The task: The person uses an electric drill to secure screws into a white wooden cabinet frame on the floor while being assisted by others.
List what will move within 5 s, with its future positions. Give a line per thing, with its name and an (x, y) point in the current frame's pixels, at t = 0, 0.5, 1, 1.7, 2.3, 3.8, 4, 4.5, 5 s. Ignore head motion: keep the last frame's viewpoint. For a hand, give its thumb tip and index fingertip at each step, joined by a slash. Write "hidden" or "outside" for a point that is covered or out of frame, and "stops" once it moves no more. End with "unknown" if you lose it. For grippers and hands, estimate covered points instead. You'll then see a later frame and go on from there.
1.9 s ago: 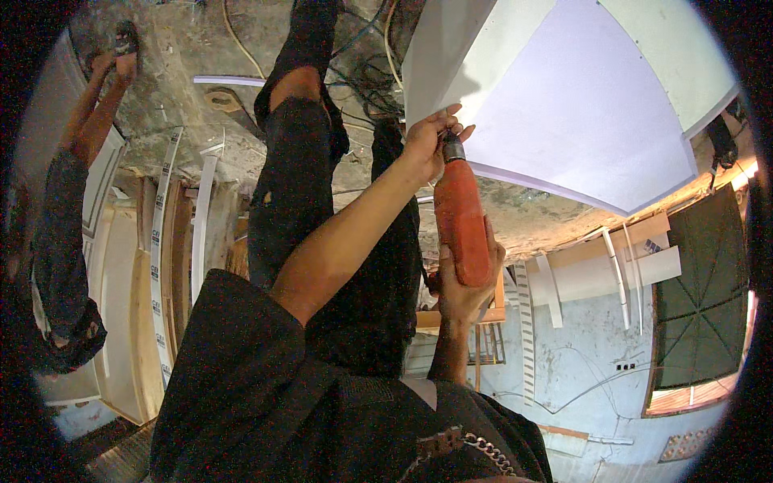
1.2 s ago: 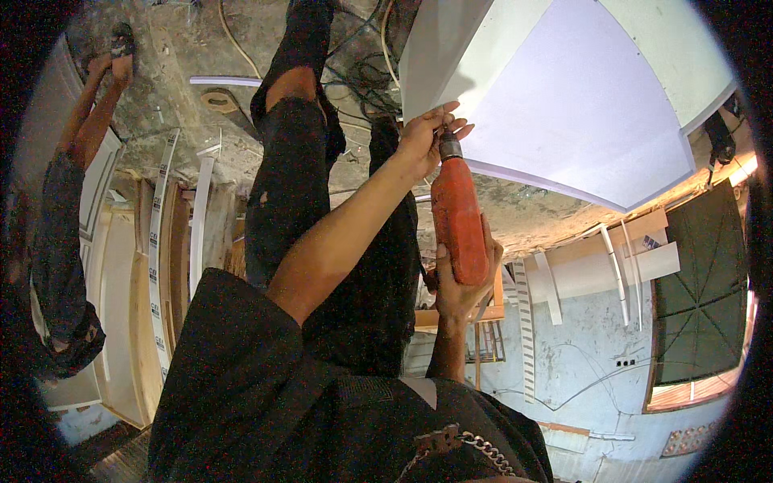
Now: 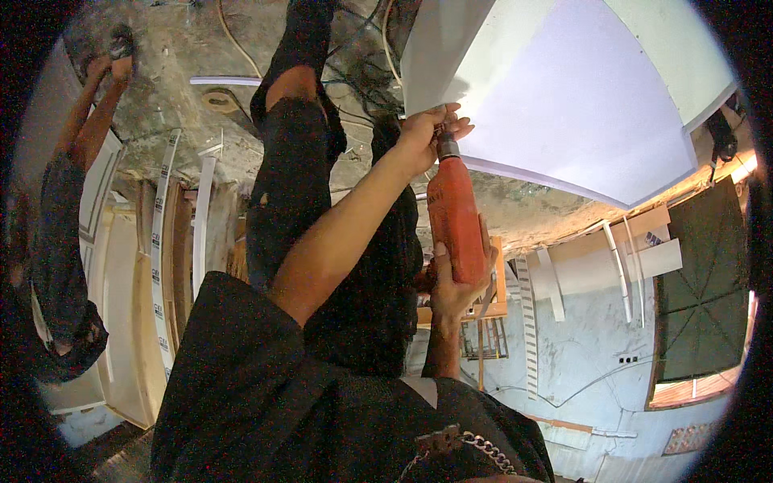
orange electric drill: (455, 215) (456, 216) (465, 215) (463, 212) (464, 212) (463, 200) (464, 198) (462, 190) (464, 187)
left hand: (446, 109)/(459, 109) (447, 105)/(458, 108) (447, 106)/(460, 108) (443, 105)/(457, 106) (452, 106)/(460, 104) (443, 103)/(461, 105) (439, 108)/(457, 110) (435, 120)/(427, 113) (437, 119)/(433, 113)
right hand: (438, 246)/(479, 223) (432, 249)/(481, 224) (442, 249)/(488, 223) (441, 245)/(487, 216) (446, 247)/(487, 214) (444, 231)/(485, 202) (441, 228)/(484, 199) (442, 221)/(485, 192) (446, 217)/(486, 190)

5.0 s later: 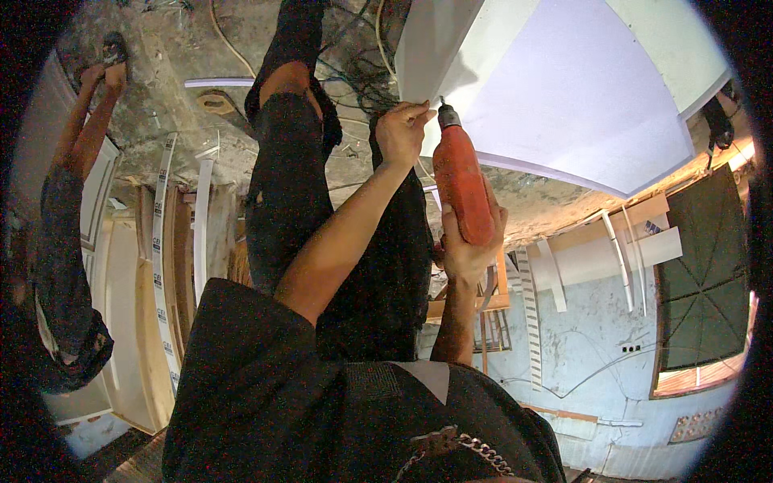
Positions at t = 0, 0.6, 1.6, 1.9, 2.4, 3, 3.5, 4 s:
orange electric drill: (461, 179) (462, 179) (457, 176) (458, 177) (455, 172) (419, 199) (388, 117) (328, 114)
left hand: (432, 113)/(428, 107) (431, 114)/(427, 109) (427, 114)/(427, 107) (429, 114)/(428, 107) (419, 120)/(424, 113) outside unknown
right hand: (445, 209)/(483, 182) (443, 209)/(483, 181) (439, 207)/(482, 175) (442, 209)/(483, 173) (442, 206)/(480, 172) (400, 247)/(438, 204) (347, 159)/(412, 130) (286, 177)/(373, 126)

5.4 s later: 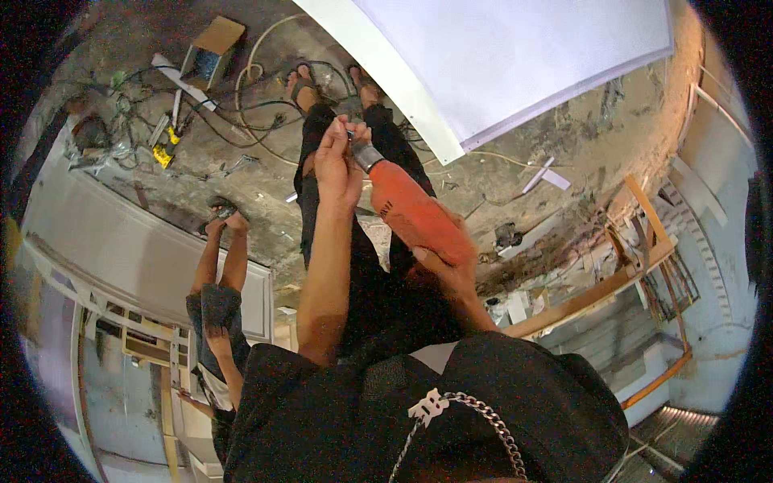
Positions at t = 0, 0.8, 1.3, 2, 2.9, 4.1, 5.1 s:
orange electric drill: (415, 211) (344, 194) (304, 180) (351, 50) (336, 4) stops
small dark screw: (349, 133) (299, 113) (263, 99) (305, 5) outside outside hidden
left hand: (334, 126)/(344, 120) (284, 103)/(300, 99) (250, 85)/(264, 84) outside outside outside outside
right hand: (413, 250)/(438, 202) (335, 238)/(373, 188) (295, 232)/(334, 177) (346, 88)/(382, 59) (330, 31)/outside (321, 28)/outside (328, 25)/outside

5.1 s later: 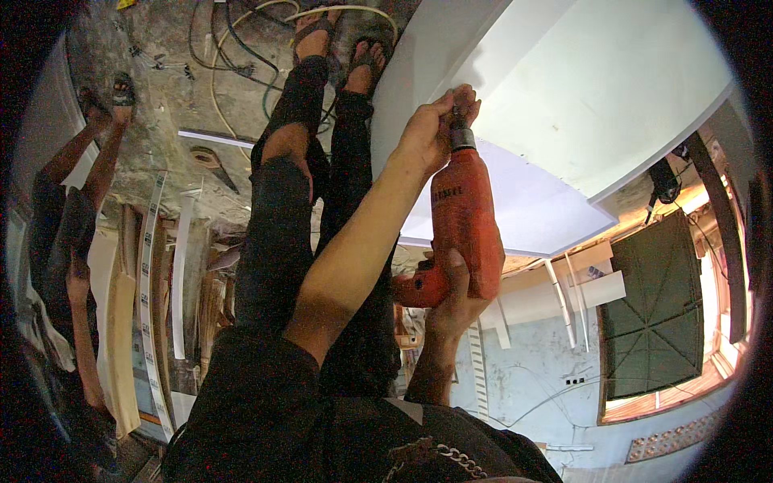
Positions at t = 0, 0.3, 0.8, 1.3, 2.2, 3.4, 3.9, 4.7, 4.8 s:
orange electric drill: (465, 222) (462, 222) (466, 223) (466, 218) (470, 200) stops
left hand: (450, 91)/(464, 87) (448, 95)/(464, 90) (450, 96)/(468, 90) (455, 95)/(466, 89) (437, 103)/(435, 79) (445, 105)/(445, 84) stops
right hand: (453, 255)/(477, 238) (453, 253)/(480, 236) (457, 252)/(479, 237) (451, 247)/(484, 226) (458, 226)/(496, 204) (444, 217)/(488, 198) (449, 218)/(489, 200) stops

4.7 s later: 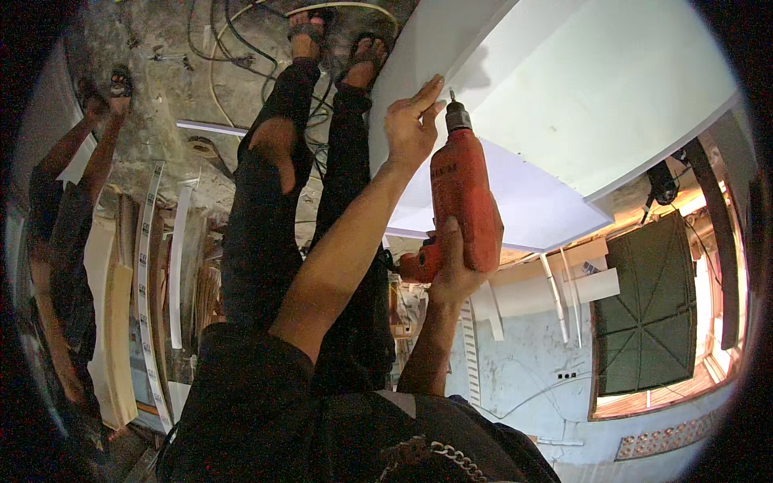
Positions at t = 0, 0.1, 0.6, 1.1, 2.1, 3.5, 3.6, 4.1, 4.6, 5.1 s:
orange electric drill: (464, 198) (463, 199) (462, 195) (457, 192) (462, 189) (463, 232) (469, 256) (380, 170) (358, 163) (339, 174)
left hand: (441, 104)/(443, 83) (440, 104)/(443, 83) (440, 103)/(442, 83) (440, 104)/(442, 82) (439, 104)/(441, 81) (428, 101)/(433, 77) (430, 97)/(434, 81) outside outside outside
right hand: (447, 221)/(485, 202) (444, 221)/(484, 202) (445, 215)/(485, 197) (440, 209)/(481, 194) (445, 208)/(485, 191) (432, 255)/(467, 236) (415, 252)/(457, 228) (354, 217)/(404, 193) (332, 207)/(390, 176) (317, 220)/(375, 179)

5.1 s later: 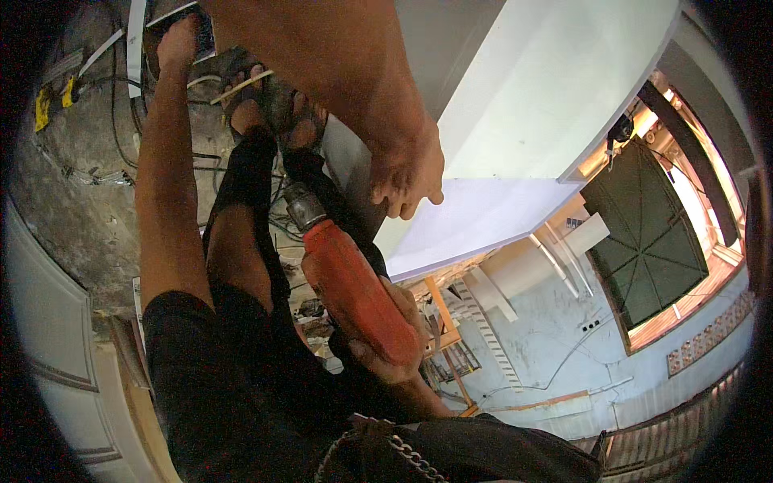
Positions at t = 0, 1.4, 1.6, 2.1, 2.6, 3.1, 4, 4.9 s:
orange electric drill: (353, 287) (411, 360) (416, 357) (416, 355) (418, 346) (396, 364) (363, 368) (361, 370)
small dark screw: hidden (332, 272) (350, 267) hidden hidden hidden hidden hidden
left hand: (195, 22)/(196, 19) (316, 266)/(319, 249) (346, 259)/(345, 243) (391, 266)/(385, 254) (390, 258)/(403, 270) (339, 287)/(353, 296) (296, 291)/(309, 297) (289, 286)/(299, 291)
right hand: (352, 341)/(389, 279) (408, 395)/(426, 349) (412, 391)/(427, 348) (415, 382)/(425, 344) (412, 377)/(426, 339) (393, 394)/(409, 356) (361, 398)/(376, 359) (358, 401)/(376, 361)

